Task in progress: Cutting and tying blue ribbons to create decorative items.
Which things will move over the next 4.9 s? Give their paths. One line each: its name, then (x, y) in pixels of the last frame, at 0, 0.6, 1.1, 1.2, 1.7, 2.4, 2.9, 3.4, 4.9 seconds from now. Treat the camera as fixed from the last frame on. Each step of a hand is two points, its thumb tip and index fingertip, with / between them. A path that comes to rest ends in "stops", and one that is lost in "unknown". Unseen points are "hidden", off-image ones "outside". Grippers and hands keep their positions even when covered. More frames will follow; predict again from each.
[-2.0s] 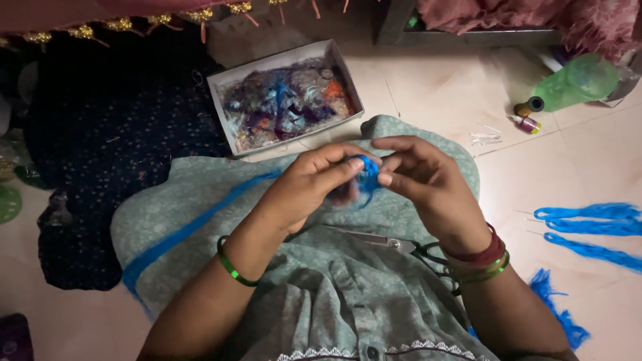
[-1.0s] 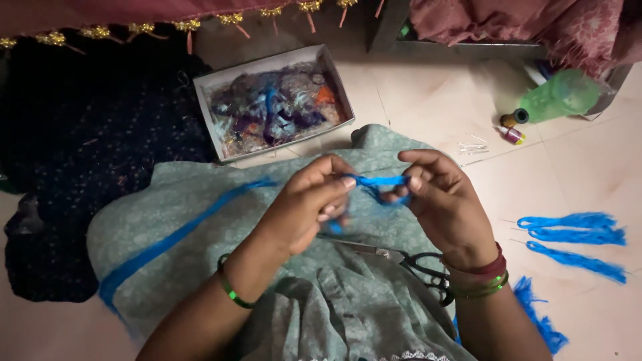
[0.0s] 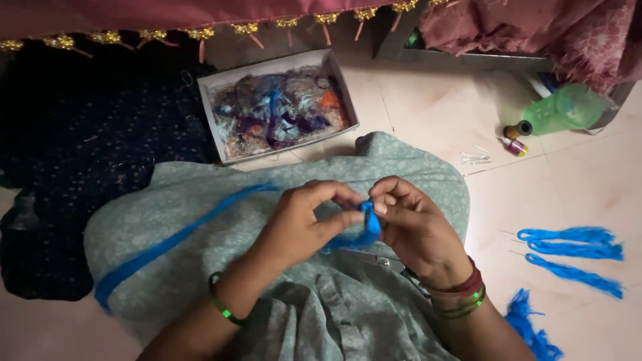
short blue thread bundle: (368, 227) (349, 209) (331, 217) (331, 218) (319, 217) (345, 204) (345, 197) (347, 186) (341, 105)
left hand: (359, 218)/(356, 198) (344, 208)/(343, 200) (346, 211)/(342, 204) (346, 210)/(340, 205) (337, 208)/(327, 206) (331, 203)/(328, 201) (339, 199)/(333, 197) (337, 185)/(334, 183) (336, 112)/(334, 112)
right hand: (380, 205)/(374, 196) (369, 214)/(364, 205) (366, 216)/(364, 205) (365, 216)/(364, 206) (355, 210)/(352, 202) (357, 205)/(358, 199) (349, 204)/(351, 195) (355, 195)/(357, 178) (356, 111)/(357, 100)

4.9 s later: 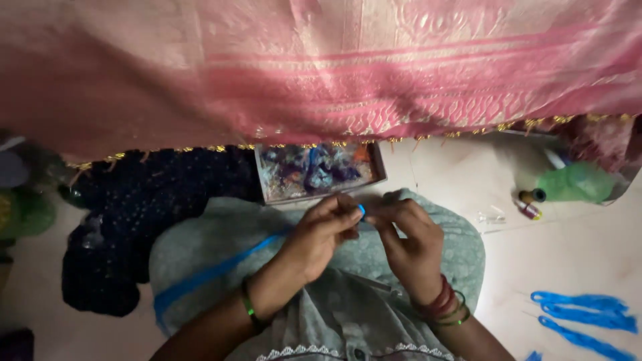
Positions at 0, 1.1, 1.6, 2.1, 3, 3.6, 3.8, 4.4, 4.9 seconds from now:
short blue thread bundle: (360, 211) (343, 276) (356, 287) (356, 281) (330, 289) (334, 290) (339, 304) (341, 299) (351, 292)
left hand: (355, 214)/(354, 212) (327, 260)/(334, 261) (348, 296)/(333, 292) (312, 262)/(320, 265) (325, 277)/(321, 279) (314, 266)/(320, 278) (326, 279)/(333, 286) (327, 272)/(335, 280) (331, 274)/(336, 275)
right hand: (373, 220)/(375, 210) (347, 285)/(349, 267) (362, 287)/(359, 281) (395, 270)/(382, 267) (338, 285)/(335, 272) (349, 300)/(346, 296) (359, 304)/(353, 294) (369, 308)/(358, 298) (371, 304)/(363, 299)

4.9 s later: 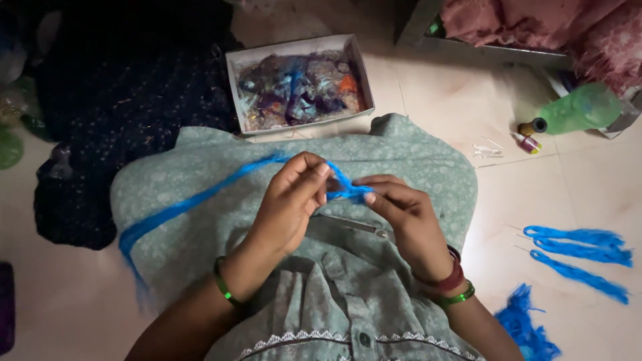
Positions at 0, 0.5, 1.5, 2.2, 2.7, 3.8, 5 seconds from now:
short blue thread bundle: (345, 188) (351, 202) (352, 200) (343, 199) (347, 203) (335, 209) (327, 206)
black-handled scissors: (376, 232) (376, 232) (427, 270) (410, 259) stops
left hand: (323, 169)/(329, 171) (334, 176)/(335, 185) (358, 173)/(361, 179) (348, 171)/(349, 176) (352, 175)/(350, 183) (332, 203)/(327, 201) (345, 209)/(342, 206)
right hand: (367, 199)/(358, 194) (398, 201)/(396, 203) (449, 316)/(445, 285) (435, 314)/(443, 312) (439, 296)/(440, 309) (386, 220)/(383, 221) (348, 221)/(343, 203)

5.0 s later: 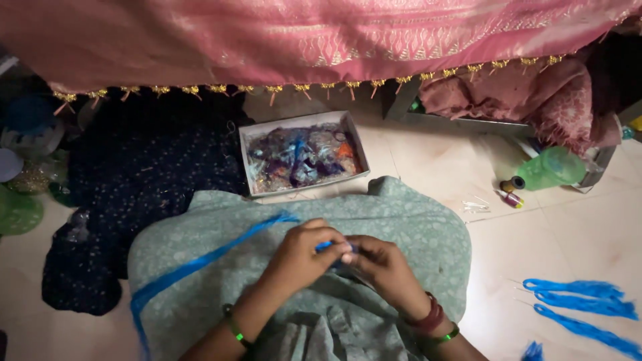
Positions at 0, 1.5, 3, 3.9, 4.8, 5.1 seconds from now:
short blue thread bundle: (329, 247) (415, 251) (423, 237) (401, 227) (355, 233) (346, 233)
pink comb: hidden hidden (450, 241) (472, 319) hidden hidden
left hand: (345, 249)/(343, 246) (390, 258)/(383, 254) (397, 240)/(397, 228) (382, 218)/(378, 217) (338, 234)/(336, 228) (348, 235)/(344, 215)
right hand: (348, 261)/(343, 245) (427, 289)/(435, 276) (477, 283)/(479, 280) (477, 320)/(481, 316) (410, 249)/(403, 256) (397, 240)/(393, 243)

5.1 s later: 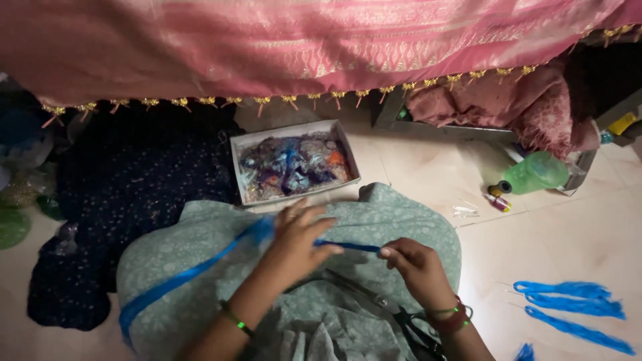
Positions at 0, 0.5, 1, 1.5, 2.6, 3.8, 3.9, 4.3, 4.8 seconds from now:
short blue thread bundle: (336, 245) (305, 248) (300, 244) (325, 219) (327, 218) (324, 215) (320, 214) (314, 213) (262, 217)
black-handled scissors: (388, 305) (388, 305) (388, 305) (385, 308) (369, 254) (389, 295) stops
thin metal needle: hidden hidden hidden hidden hidden hidden hidden (475, 252) (391, 230)
left hand: (338, 247)/(333, 228) (373, 261)/(369, 248) (364, 249)/(361, 245) (342, 221)/(337, 218) (336, 198)/(332, 199) (347, 211)/(339, 210) (343, 209)/(336, 208) (338, 211)/(332, 209) (322, 214)/(322, 213)
right hand: (386, 251)/(383, 254) (376, 254)/(372, 258) (392, 254)/(391, 258) (417, 352)/(416, 329) (379, 315)/(385, 305) (438, 237)/(453, 240) (441, 238)/(455, 243) (479, 248)/(476, 246) (391, 235)/(387, 218)

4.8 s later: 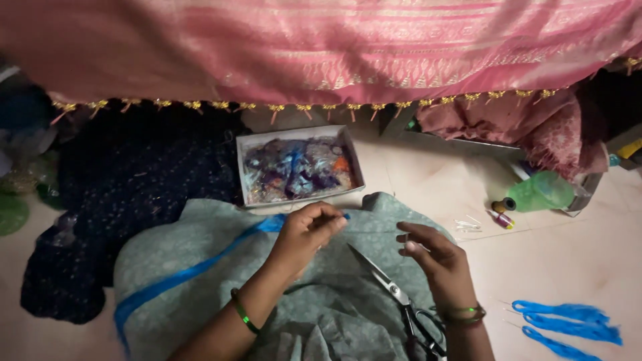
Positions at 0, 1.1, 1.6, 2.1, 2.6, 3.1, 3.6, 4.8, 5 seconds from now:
short blue thread bundle: (281, 222) (285, 220) (282, 220) (352, 246) (343, 242) (345, 242) (342, 242) (376, 244) (388, 245)
thin metal needle: (407, 241) (347, 242) (346, 245) (350, 259) hidden hidden hidden hidden hidden
left hand: (340, 222)/(340, 220) (341, 232)/(343, 231) (343, 238)/(343, 236) (346, 246)/(347, 246) (351, 251)/(354, 245) (354, 251)/(354, 246) (352, 249)/(350, 242) (345, 269)/(344, 267) (346, 281)/(347, 278)
right hand: (408, 245)/(404, 228) (354, 252)/(355, 249) (352, 255)/(351, 249) (352, 252)/(354, 238) (359, 239)/(360, 239) (369, 240)/(368, 237) (363, 241)/(365, 238) (436, 225)/(432, 222) (449, 215)/(446, 209)

